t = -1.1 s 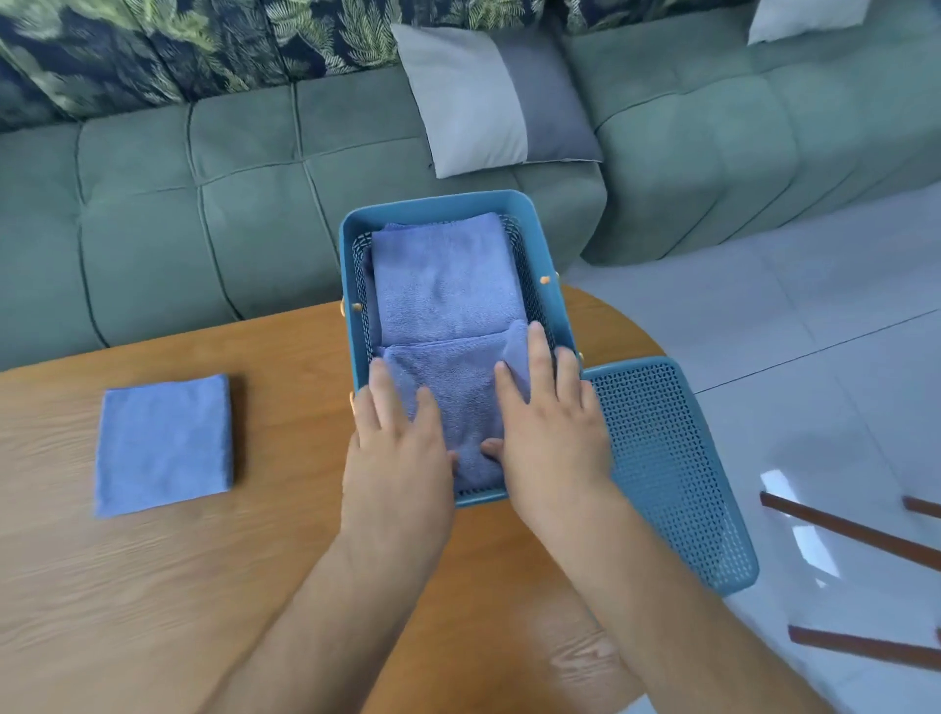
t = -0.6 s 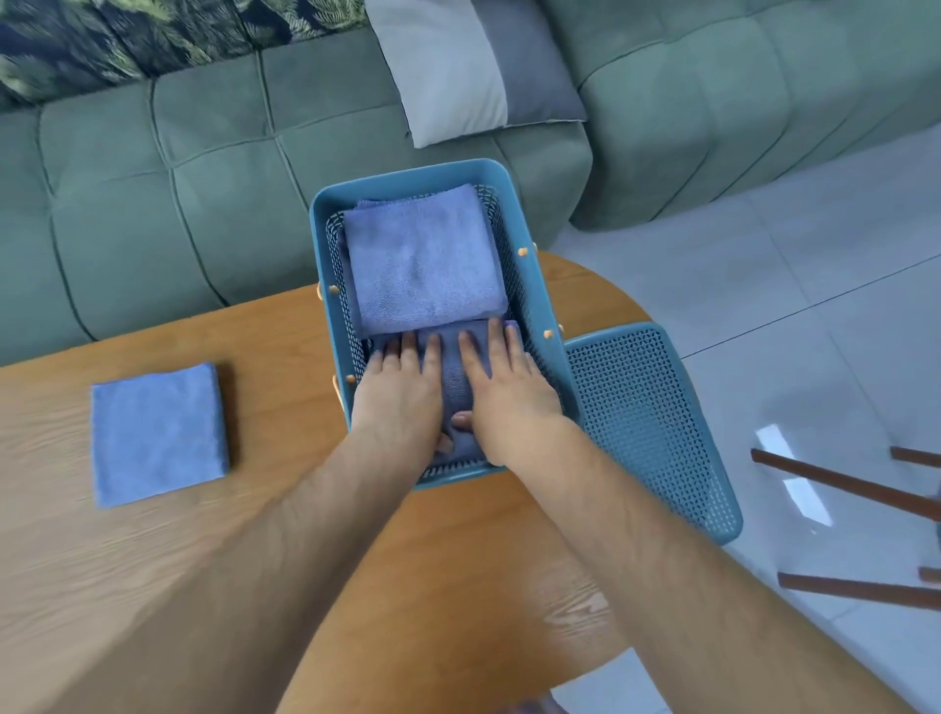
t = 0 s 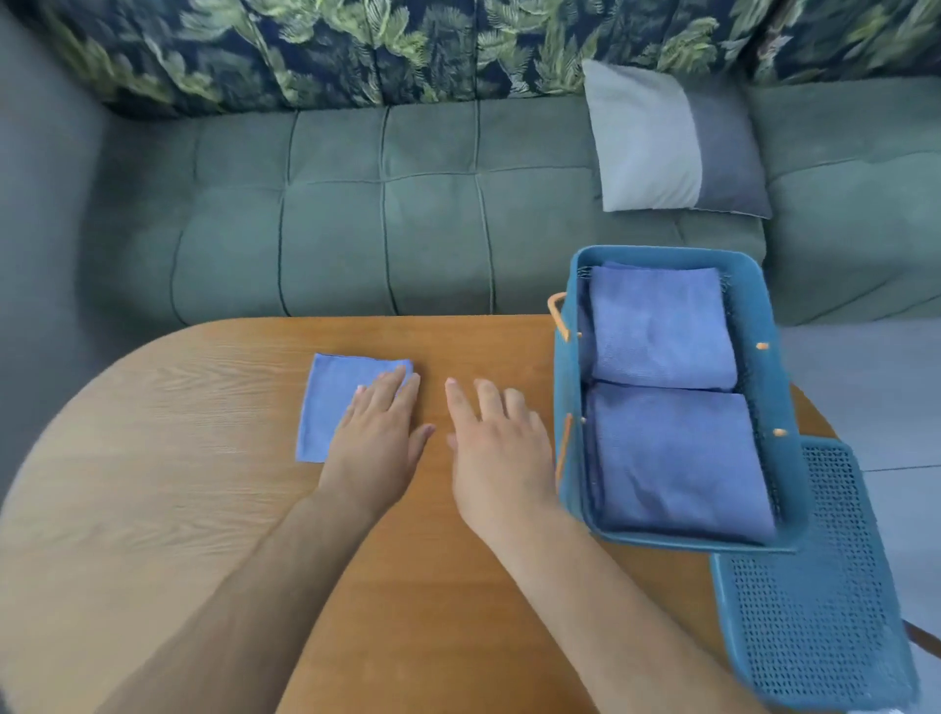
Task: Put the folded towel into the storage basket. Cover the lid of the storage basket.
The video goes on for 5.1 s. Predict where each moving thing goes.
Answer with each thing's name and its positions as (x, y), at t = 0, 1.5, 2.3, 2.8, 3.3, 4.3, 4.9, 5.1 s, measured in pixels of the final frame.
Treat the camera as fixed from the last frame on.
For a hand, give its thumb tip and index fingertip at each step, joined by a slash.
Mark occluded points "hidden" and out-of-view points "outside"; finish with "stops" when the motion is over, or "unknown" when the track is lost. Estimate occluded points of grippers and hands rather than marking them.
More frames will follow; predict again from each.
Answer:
folded blue towel: (347, 405) (664, 313) (641, 324) (662, 327) (662, 327) (662, 327) hidden hidden
teal perforated basket lid: (813, 577) (813, 577) (813, 577) (813, 577) (813, 577) outside (728, 396) (698, 389)
left hand: (430, 421)/(410, 371) (643, 343)/(619, 292) (633, 342)/(620, 299) (705, 356)/(688, 301) (823, 609)/(792, 535) outside/(915, 412) (666, 376)/(605, 321) (646, 368)/(593, 325)
right hand: (455, 453)/(455, 386) (690, 325)/(698, 292) (643, 342)/(654, 298) (728, 350)/(735, 282) (828, 574)/(877, 532) outside (763, 396)/(864, 347) (731, 381)/(830, 335)

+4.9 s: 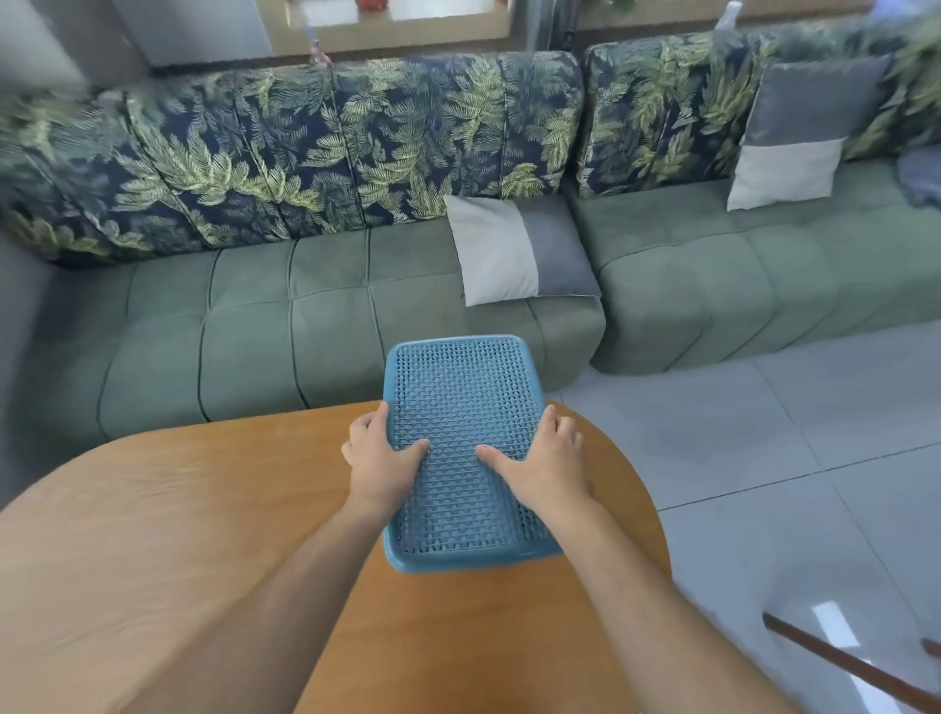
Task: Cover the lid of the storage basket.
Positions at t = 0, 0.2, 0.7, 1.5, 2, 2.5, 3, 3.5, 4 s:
left hand: (424, 437)/(389, 404) (421, 433)/(391, 406) (413, 470)/(385, 431) (406, 524)/(380, 534) (403, 535)/(387, 542) (402, 503)/(378, 488) (409, 351)/(399, 347) (417, 343)/(419, 346) (453, 438)/(440, 401)
right hand: (479, 442)/(558, 400) (472, 434)/(546, 394) (491, 463)/(547, 426) (523, 517)/(539, 529) (529, 524)/(542, 537) (515, 493)/(541, 458) (511, 347)/(519, 339) (510, 343)/(499, 351) (475, 441)/(485, 404)

